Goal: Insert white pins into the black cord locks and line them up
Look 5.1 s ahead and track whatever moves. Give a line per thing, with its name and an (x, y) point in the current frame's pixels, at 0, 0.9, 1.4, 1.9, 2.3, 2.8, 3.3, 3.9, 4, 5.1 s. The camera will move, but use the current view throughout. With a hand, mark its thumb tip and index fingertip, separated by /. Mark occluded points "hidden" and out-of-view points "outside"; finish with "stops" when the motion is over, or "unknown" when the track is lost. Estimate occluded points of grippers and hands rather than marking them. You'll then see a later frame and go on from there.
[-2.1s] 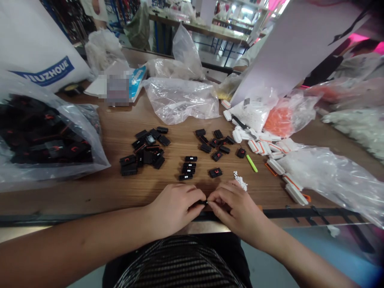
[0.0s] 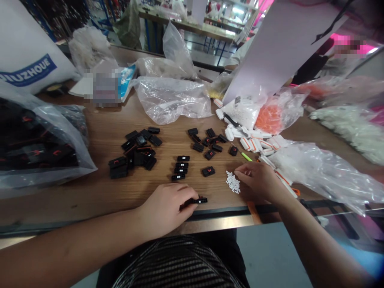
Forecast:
black cord lock: (199, 200) (198, 201) (198, 201) hidden hidden hidden (177, 184) stops
black cord lock: (208, 171) (208, 171) (208, 171) (208, 171) (208, 171) (205, 191) (203, 205) (211, 202) (212, 199) (212, 203)
left hand: (195, 202)/(197, 201) (195, 203)/(196, 203) (193, 203)/(195, 204) (183, 192)/(186, 196) (190, 200)/(191, 204) (200, 204)/(200, 201) (196, 210)/(205, 198) (207, 205)/(213, 204) (209, 203)/(214, 201) (209, 207)/(210, 205)
right hand: (237, 173)/(237, 177) (206, 205)/(200, 205) (204, 202)/(202, 202) (185, 189)/(182, 188) (214, 172)/(208, 166) (205, 196)/(203, 194) (196, 208)/(205, 206) (244, 182)/(243, 186) (243, 182)/(242, 188) (246, 177)/(245, 182)

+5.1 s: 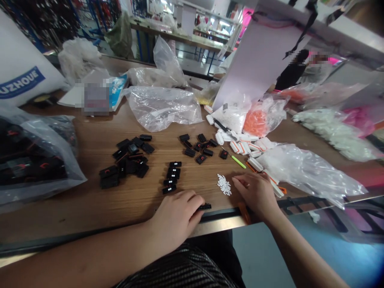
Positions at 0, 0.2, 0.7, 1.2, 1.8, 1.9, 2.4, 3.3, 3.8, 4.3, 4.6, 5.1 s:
black cord lock: (204, 206) (205, 206) (202, 209) (201, 209) (202, 209) (205, 208) (205, 208) (203, 209) (201, 209) (201, 209) (201, 210) (209, 196)
right hand: (235, 179)/(235, 184) (234, 178)/(233, 183) (210, 207)/(211, 213) (205, 210)/(207, 218) (214, 205)/(209, 207) (224, 188)/(220, 189) (232, 183)/(230, 186) (213, 207)/(215, 212) (209, 209)/(210, 216) (211, 213)/(203, 217) (210, 214)/(206, 215) (213, 197)/(215, 201)

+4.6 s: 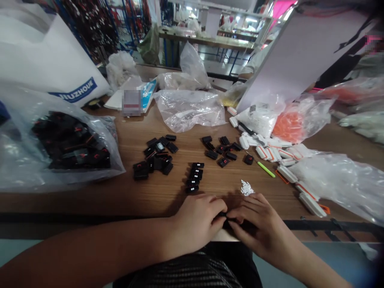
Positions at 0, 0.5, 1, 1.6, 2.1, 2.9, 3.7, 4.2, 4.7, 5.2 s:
black cord lock: (224, 215) (232, 202) (207, 168) stops
black cord lock: (223, 162) (223, 162) (224, 165) (225, 169) (230, 188) (224, 206) (224, 207) (224, 206) (224, 207) (220, 207)
small white pin: hidden hidden hidden hidden hidden hidden hidden hidden (235, 202) (224, 208)
left hand: (222, 218)/(224, 217) (228, 223)/(228, 220) (235, 249)/(226, 244) (231, 236)/(226, 236) (220, 207)/(231, 196) (219, 209)/(226, 207) (219, 209)/(226, 207) (219, 209)/(226, 208) (218, 211)/(222, 209) (217, 211)/(221, 212)
right hand: (234, 221)/(230, 221) (236, 204)/(238, 208) (215, 168)/(213, 167) (229, 170)/(220, 164) (231, 191)/(231, 198) (258, 192)/(258, 196) (263, 193)/(259, 194) (264, 192)/(260, 194) (240, 201)/(241, 206) (228, 207)/(230, 213)

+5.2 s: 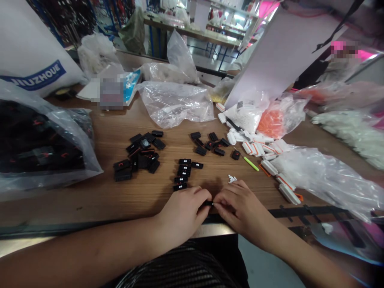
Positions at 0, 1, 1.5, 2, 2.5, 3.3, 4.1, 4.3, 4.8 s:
black cord lock: (209, 203) (212, 203) (212, 203) (212, 204) (213, 204) (210, 205) (210, 205) (213, 205) (200, 171)
small white pin: (234, 202) (234, 202) (234, 202) (234, 202) (233, 201) (214, 205) hidden hidden hidden
left hand: (206, 207)/(209, 208) (207, 207)/(211, 206) (207, 207)/(211, 205) (208, 207)/(212, 206) (207, 208)/(212, 206) (208, 209)/(209, 209) (207, 209)/(210, 209) (207, 208)/(210, 208) (220, 226)/(216, 229)
right hand: (216, 202)/(218, 208) (239, 198)/(237, 201) (237, 200)/(241, 209) (241, 203)/(250, 215) (236, 199)/(236, 206) (218, 205)/(219, 209) (218, 209)/(215, 213) (218, 208)/(216, 206) (205, 175)/(206, 175)

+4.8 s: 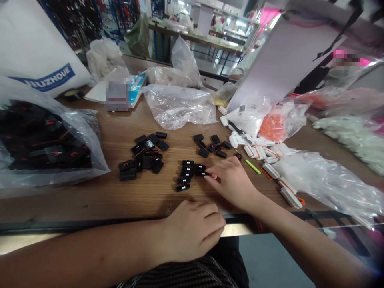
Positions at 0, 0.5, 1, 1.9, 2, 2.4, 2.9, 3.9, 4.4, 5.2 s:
black cord lock: (203, 153) (205, 151) (214, 182) (215, 203) stops
left hand: (222, 227)/(219, 230) (220, 226)/(218, 229) (215, 213)/(216, 214) (209, 208)/(213, 205) (209, 208)/(213, 205) (214, 210)/(216, 205) (217, 212)/(221, 206) (208, 207)/(219, 201) (212, 209)/(221, 206) (212, 209)/(218, 202)
right hand: (207, 177)/(209, 177) (207, 155)/(206, 152) (215, 185)/(223, 187) (218, 207)/(219, 207) (219, 207)/(221, 210) (221, 209)/(216, 201) (225, 209)/(223, 205) (218, 203)/(227, 213) (238, 195)/(236, 200) (253, 187)/(249, 190)

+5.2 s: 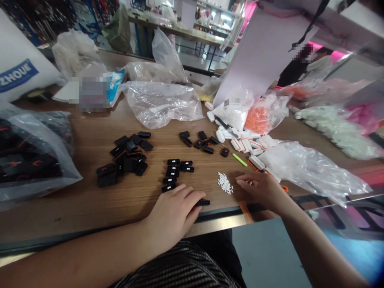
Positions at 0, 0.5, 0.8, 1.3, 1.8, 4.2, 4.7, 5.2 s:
small white pin: hidden (240, 183) (240, 183) (204, 201) stops
left hand: (199, 206)/(205, 199) (200, 205)/(203, 203) (199, 206)/(201, 204) stops
right hand: (240, 181)/(237, 183) (242, 182)/(239, 182) (242, 183)/(241, 186) (207, 200)/(208, 206) (207, 203)/(208, 208) unknown

